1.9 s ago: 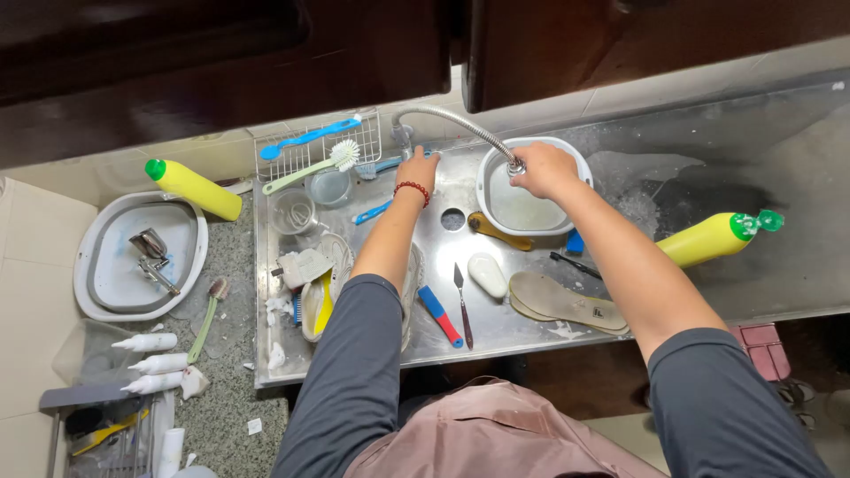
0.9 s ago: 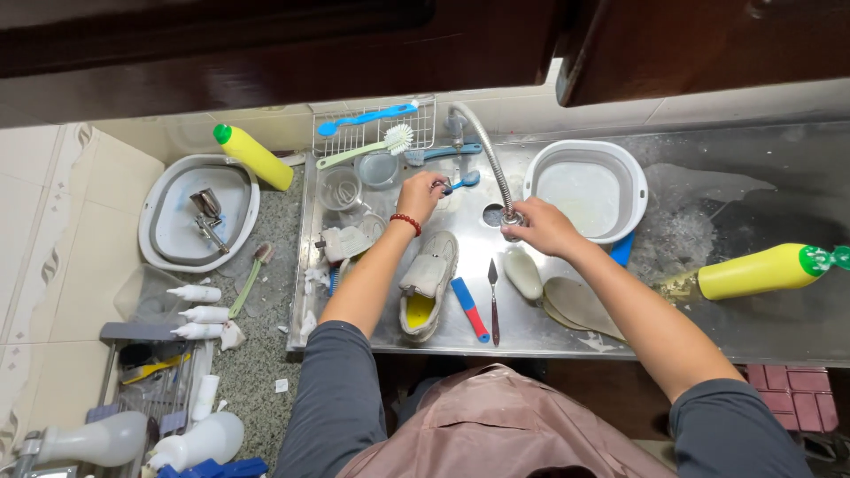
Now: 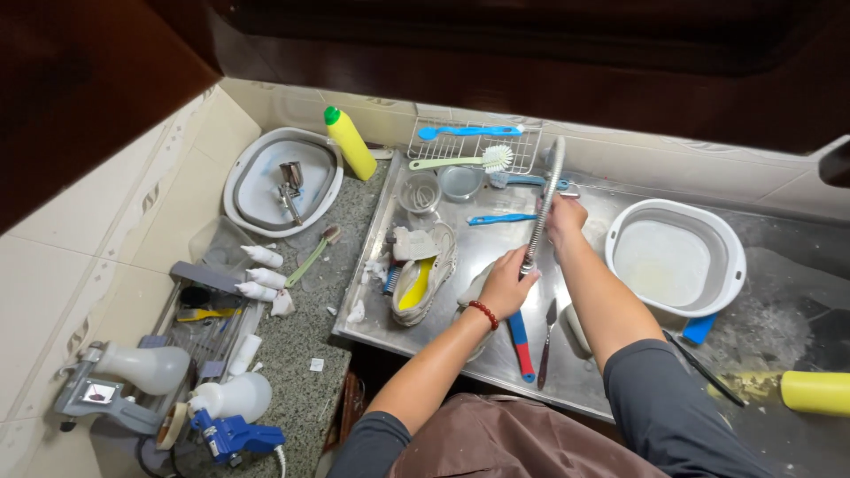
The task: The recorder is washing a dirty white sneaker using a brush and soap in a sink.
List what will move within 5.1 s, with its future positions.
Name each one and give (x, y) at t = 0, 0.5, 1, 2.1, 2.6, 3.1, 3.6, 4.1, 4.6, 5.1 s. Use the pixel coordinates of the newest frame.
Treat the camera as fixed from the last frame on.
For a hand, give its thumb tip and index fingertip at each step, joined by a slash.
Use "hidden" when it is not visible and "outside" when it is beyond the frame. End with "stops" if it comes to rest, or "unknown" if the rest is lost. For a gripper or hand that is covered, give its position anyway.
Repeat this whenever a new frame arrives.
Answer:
flexible metal faucet hose: (545, 210) (551, 210) (552, 216) (553, 226) (556, 213) (552, 221) (552, 220) (553, 226) stops
left hand: (532, 267)/(527, 248) (538, 278)/(536, 250) (540, 283)/(537, 254) (536, 287)/(537, 261) (522, 282)/(519, 261) (530, 290)/(529, 267) (531, 286)/(529, 261) stops
right hand: (547, 188)/(550, 195) (558, 180)/(552, 186) (559, 181)/(554, 184) (544, 187)/(552, 188) (562, 194)/(568, 183) (536, 184)/(545, 184) (550, 180)/(560, 182) (546, 186)/(558, 189) stops

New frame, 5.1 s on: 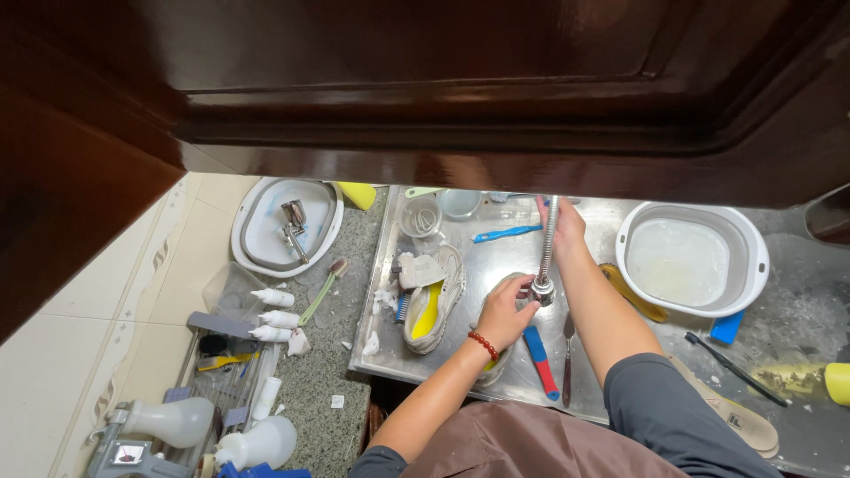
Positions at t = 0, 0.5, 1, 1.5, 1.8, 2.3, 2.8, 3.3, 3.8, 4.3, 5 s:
flexible metal faucet hose: (549, 240) (550, 238) (547, 233) (551, 230) (555, 237) (555, 237) (549, 229) (549, 217) (539, 223) (538, 225) (600, 183)
left hand: (536, 306)/(533, 279) (536, 305)/(533, 276) (538, 307)/(532, 277) (534, 309)/(527, 280) (535, 307)/(528, 280) (532, 306)/(526, 283) (547, 295)/(538, 272) (554, 301)/(549, 270) (547, 296)/(551, 294) (550, 292)/(559, 298) (544, 244)/(538, 236)
right hand: (555, 196)/(552, 198) (555, 192)/(556, 190) (542, 193)/(560, 192) (576, 189)/(554, 197) (572, 197)/(561, 200) (559, 191)/(557, 192) (581, 209)/(574, 214) (567, 209)/(578, 197) (554, 214)/(541, 212) (526, 287)/(526, 281) (635, 250)/(633, 242)

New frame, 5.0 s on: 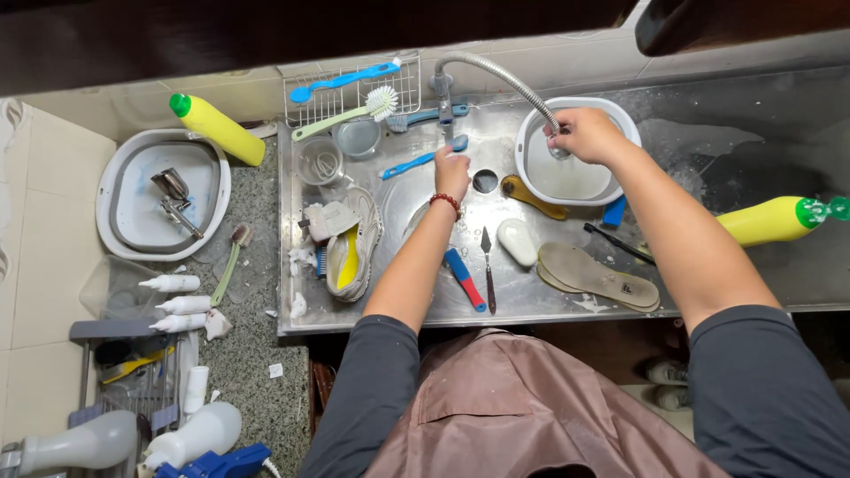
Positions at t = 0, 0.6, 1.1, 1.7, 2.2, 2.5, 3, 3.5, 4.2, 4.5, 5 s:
flexible metal faucet hose: (511, 80) (486, 123) (462, 130) (466, 124) (455, 122) (458, 132) (466, 134) stops
blue and red scrub brush: (465, 279) (465, 279) (465, 279) (465, 279) (465, 279) (465, 279) (509, 249) (551, 206) (582, 139) (589, 150) (596, 166)
left hand: (465, 158)/(459, 151) (477, 180)/(482, 175) (403, 198)/(403, 196) (463, 209)/(445, 184) (455, 209)/(444, 182) (449, 210)/(438, 180) (484, 210)/(467, 187) (457, 257)/(444, 239) (424, 298)/(417, 287) (420, 295)/(414, 284) (418, 284)/(412, 272)
right hand: (551, 142)/(548, 135) (478, 190)/(476, 178) (445, 197)/(440, 188) (437, 201)/(431, 196) (461, 133)/(453, 107) (464, 231)/(475, 210) (503, 237)/(493, 236) (532, 225)/(530, 202) (586, 156)/(577, 143) (595, 170)/(589, 157) (610, 181)/(611, 168)

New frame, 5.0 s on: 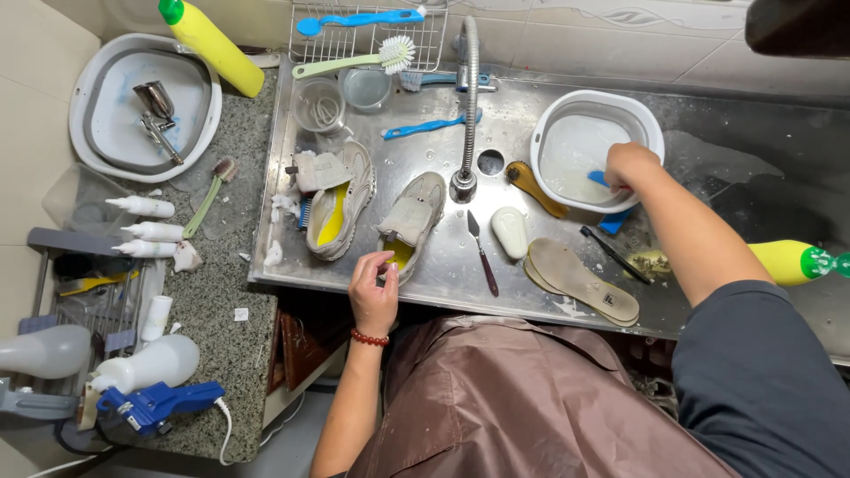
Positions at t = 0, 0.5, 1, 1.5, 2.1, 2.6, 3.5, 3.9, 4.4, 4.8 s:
blue and red scrub brush: (600, 179) (585, 198) (595, 172) (577, 156) (591, 172) (580, 157) (601, 184) (562, 168) (584, 158) (560, 194)
dirty white sneaker: (410, 223) (410, 223) (410, 223) (413, 219) (412, 222) (411, 222) (407, 222) (412, 222) (419, 216) (436, 251)
left hand: (393, 266)/(389, 253) (390, 256)/(386, 246) (381, 251)/(378, 240) (405, 246)/(394, 237) (394, 226)/(405, 220) (396, 228)/(408, 221) (399, 221)/(403, 215) (396, 218)/(402, 210) (398, 231)/(407, 211) (413, 250)/(423, 235)
right hand: (614, 193)/(618, 179) (600, 206)/(606, 191) (594, 186)/(600, 172) (584, 168)/(593, 159) (593, 183)/(599, 178) (590, 171)/(591, 154) (621, 188)/(618, 182) (576, 172)/(573, 158) (590, 175)/(594, 162) (569, 195)/(578, 182)

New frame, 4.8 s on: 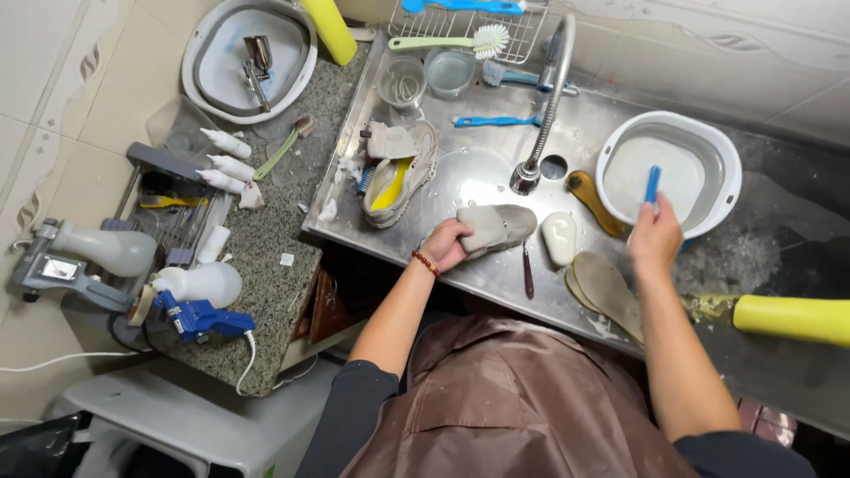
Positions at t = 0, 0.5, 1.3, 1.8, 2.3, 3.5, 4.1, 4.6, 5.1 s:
blue and red scrub brush: (652, 190) (496, 222) (524, 214) (521, 211) (511, 219) (501, 230) (515, 226) stops
dirty white sneaker: (491, 228) (489, 222) (495, 218) (497, 214) (508, 213) (515, 217) (505, 216) stops
left hand: (469, 223)/(481, 210) (468, 212)/(485, 212) (476, 233)/(498, 214) (476, 222)/(495, 208) (472, 191)/(502, 203) (479, 198)/(506, 204) (483, 199)/(507, 210) (484, 206)/(503, 213) (485, 207)/(501, 210)
right hand: (645, 199)/(658, 188) (494, 233)/(500, 215) (502, 233)/(509, 217) (502, 231)/(509, 214) (496, 238)/(502, 220) (522, 235)/(525, 217) (514, 234)/(506, 219) (521, 235)/(515, 220) (514, 242)/(518, 225)

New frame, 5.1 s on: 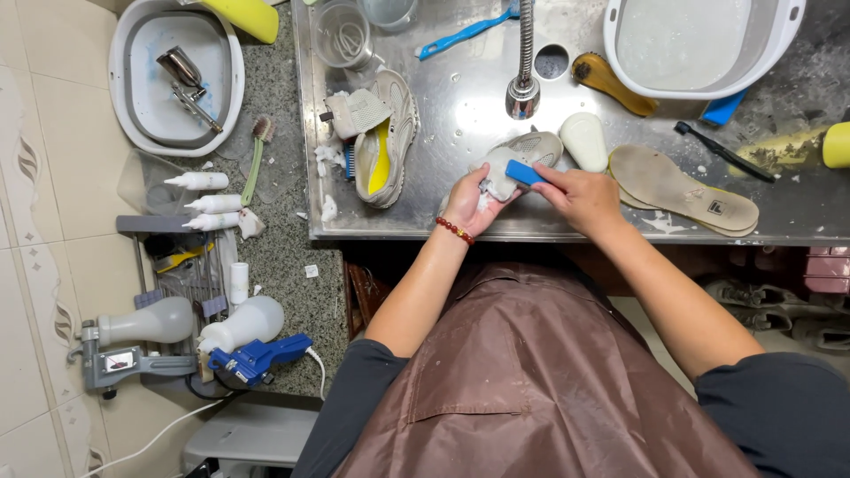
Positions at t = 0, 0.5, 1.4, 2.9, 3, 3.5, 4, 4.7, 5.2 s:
blue and red scrub brush: (529, 175) (531, 192) (516, 193) (539, 158) (537, 159) (498, 176) (515, 161) (492, 172) (493, 181)
left hand: (486, 163)/(505, 158) (478, 155)/(502, 152) (490, 165)/(498, 177) (487, 175)/(495, 159) (482, 176)/(493, 162) (484, 180)/(494, 161) (490, 179)/(497, 165) (491, 185)/(495, 166) (491, 194)/(498, 166)
right hand: (527, 198)/(526, 177) (528, 213)/(528, 191) (527, 207)/(531, 180) (539, 171)/(545, 153) (538, 173)/(544, 156) (510, 183)/(516, 164) (511, 197)/(517, 174) (509, 172)/(514, 149) (514, 180)/(519, 159)

